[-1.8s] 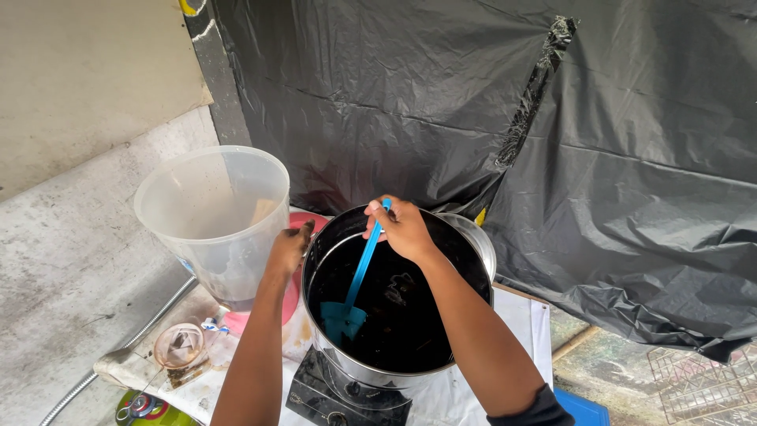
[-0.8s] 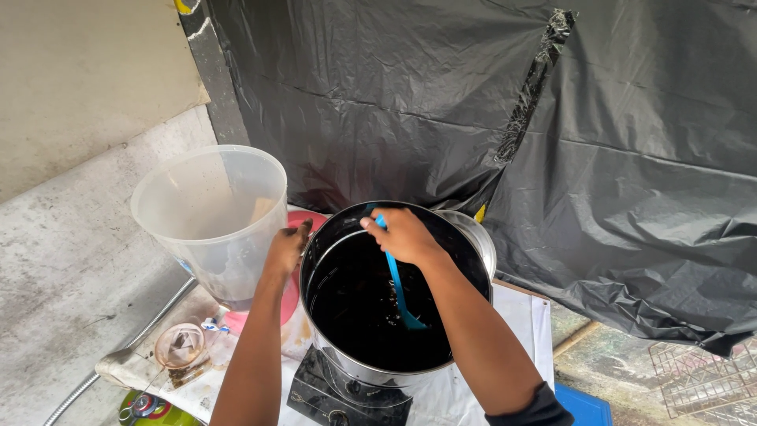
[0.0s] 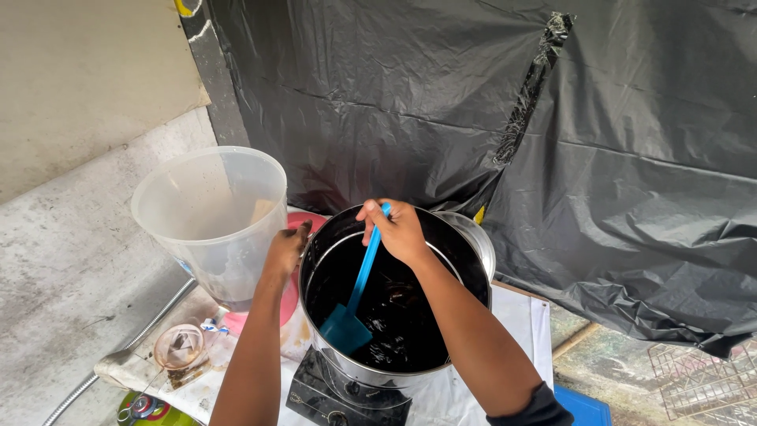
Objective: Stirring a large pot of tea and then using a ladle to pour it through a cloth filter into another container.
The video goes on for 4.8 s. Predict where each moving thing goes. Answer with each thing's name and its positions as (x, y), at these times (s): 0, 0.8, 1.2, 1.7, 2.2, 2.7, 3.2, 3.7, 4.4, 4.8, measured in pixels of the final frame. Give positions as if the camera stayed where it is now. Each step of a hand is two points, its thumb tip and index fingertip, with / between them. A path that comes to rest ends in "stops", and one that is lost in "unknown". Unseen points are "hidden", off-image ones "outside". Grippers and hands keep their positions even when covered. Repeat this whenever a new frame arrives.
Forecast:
blue plastic ladle: (354, 303) (403, 279) (401, 310) (361, 313) (373, 267) (408, 284) (398, 326) (357, 288) (375, 265) (386, 269)
right hand: (367, 201)/(359, 219) (382, 208)/(386, 221) (357, 246)/(365, 262) (367, 206)/(365, 224) (387, 191)/(386, 204) (387, 205)/(387, 219) (367, 211)/(361, 248) (395, 181)/(376, 214) (455, 168)/(418, 197) (384, 199)/(383, 227)

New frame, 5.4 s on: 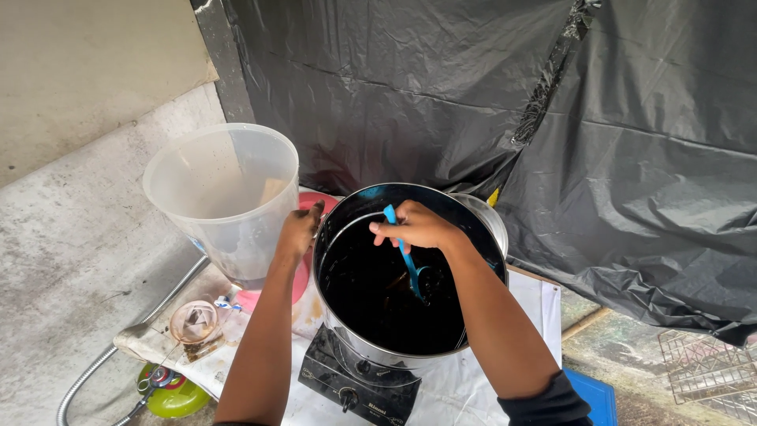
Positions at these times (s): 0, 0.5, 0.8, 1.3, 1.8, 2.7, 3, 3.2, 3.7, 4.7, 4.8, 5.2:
blue plastic ladle: (413, 272) (406, 270) (397, 264) (416, 239) (414, 236) (391, 259) (386, 265) (380, 275) (393, 291) (410, 249) (396, 253) (384, 224)
right hand: (374, 228)/(378, 242) (356, 226)/(373, 245) (347, 221)/(361, 231) (325, 240)/(342, 245) (326, 254)/(344, 252) (433, 153)/(425, 159) (417, 167)/(409, 182) (408, 186)/(420, 198) (414, 202)/(421, 211) (405, 196)/(404, 194) (384, 214)/(390, 207) (344, 271)/(350, 249)

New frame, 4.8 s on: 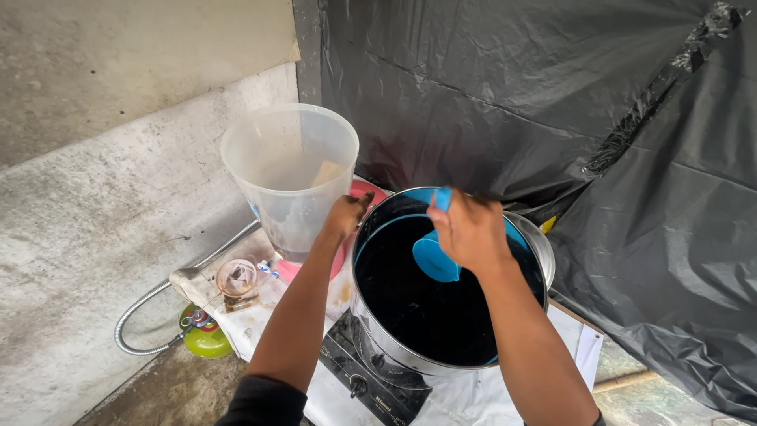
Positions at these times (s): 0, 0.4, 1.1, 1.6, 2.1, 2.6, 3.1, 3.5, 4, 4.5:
blue plastic ladle: (436, 250) (437, 217) (405, 242) (347, 178) (282, 120) (292, 168) (311, 204) (281, 190) stops
cloth filter with wire handle: (237, 278) (237, 278) (237, 278) (237, 278) (237, 278) (237, 278) (237, 278) (237, 278) (217, 265) (236, 279)
left hand: (370, 193)/(363, 216) (372, 194)/(365, 218) (364, 189)/(365, 204) (323, 199)/(326, 191) (220, 206)/(219, 159) (222, 218)/(226, 192) (212, 238)/(199, 225) (227, 265)/(226, 259) (226, 272)/(222, 246) (227, 312)/(214, 291)
right hand: (432, 211)/(439, 206) (382, 256)/(392, 237) (415, 224)/(418, 213) (339, 170)/(355, 150) (283, 153)/(281, 143) (287, 166)/(293, 156) (321, 158)/(333, 165) (278, 169)/(304, 162) (221, 272)/(218, 268) (246, 316)/(252, 298)

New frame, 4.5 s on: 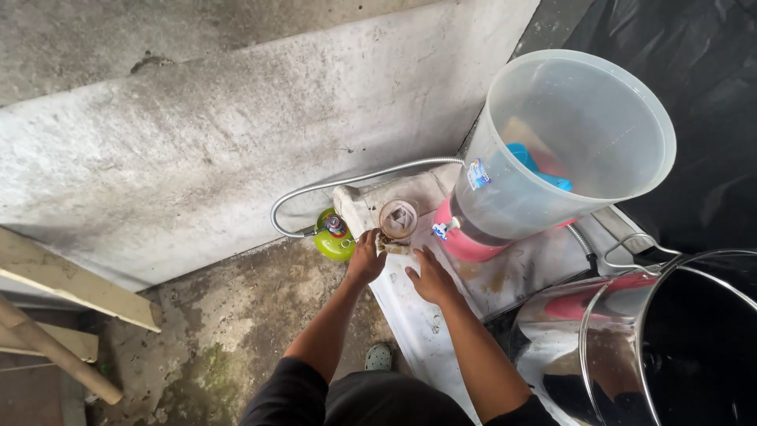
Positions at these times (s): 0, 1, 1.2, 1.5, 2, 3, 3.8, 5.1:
blue plastic ladle: (530, 172) (530, 172) (530, 172) (530, 172) (530, 172) (530, 172) (530, 172) (543, 165)
cloth filter with wire handle: (397, 219) (390, 208) (399, 206) (405, 207) (403, 212) (378, 224) (443, 147) (599, 29)
left hand: (386, 252)/(381, 227) (366, 241)/(370, 243) (373, 246)/(377, 247) (383, 255)/(387, 255) (383, 276)/(390, 260) (367, 271)/(372, 270) (413, 223)/(424, 212) (534, 108)/(544, 98)
right hand: (406, 267)/(413, 250) (393, 250)/(393, 250) (389, 242)/(386, 244) (391, 241)/(381, 242) (388, 257)/(377, 258) (401, 281)/(398, 271) (419, 209)/(410, 201) (582, 170)/(576, 178)

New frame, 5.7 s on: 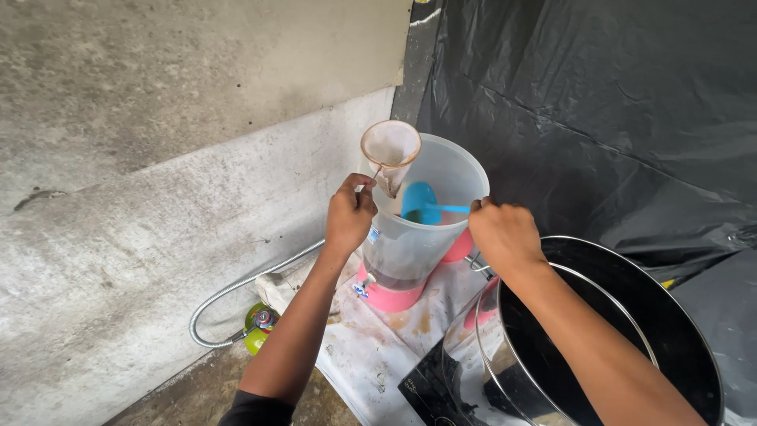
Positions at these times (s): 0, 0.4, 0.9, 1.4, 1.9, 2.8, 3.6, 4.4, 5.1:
blue plastic ladle: (432, 207) (458, 184) (473, 196) (551, 207) (585, 306) (535, 319) (540, 323) (528, 328) (528, 326)
cloth filter with wire handle: (390, 147) (406, 151) (410, 164) (426, 165) (444, 147) (439, 173) (420, 178) stops
left hand: (365, 191)/(373, 186) (376, 195)/(380, 200) (393, 211)/(390, 215) (406, 217)/(403, 217) (417, 189)/(413, 189) (410, 199)/(403, 199) (403, 200)/(400, 203) stops
right hand: (490, 221)/(487, 225) (547, 231)/(531, 218) (572, 258)/(563, 242) (677, 314)/(659, 301) outside (621, 372)/(614, 379) (585, 350)/(582, 364) (579, 355)/(575, 372) (584, 362)/(577, 377)

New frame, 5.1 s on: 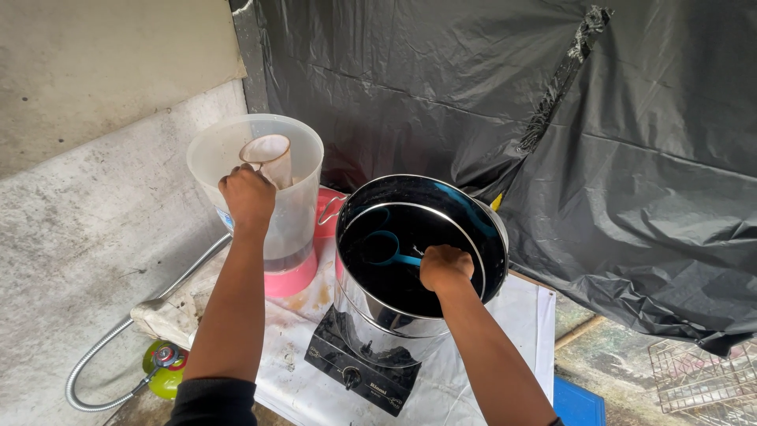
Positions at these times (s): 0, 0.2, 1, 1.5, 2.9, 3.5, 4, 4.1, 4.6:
blue plastic ladle: (397, 257) (399, 256) (399, 256) (402, 237) (342, 104) (290, 105) (296, 110) stops
right hand: (439, 268)/(438, 282) (440, 268)/(438, 281) (442, 262)/(442, 273) (447, 259)/(453, 263) (414, 109)/(419, 129) (345, 114)/(351, 115) (346, 128)/(355, 122) (344, 130)/(355, 127) (342, 135)/(356, 139)

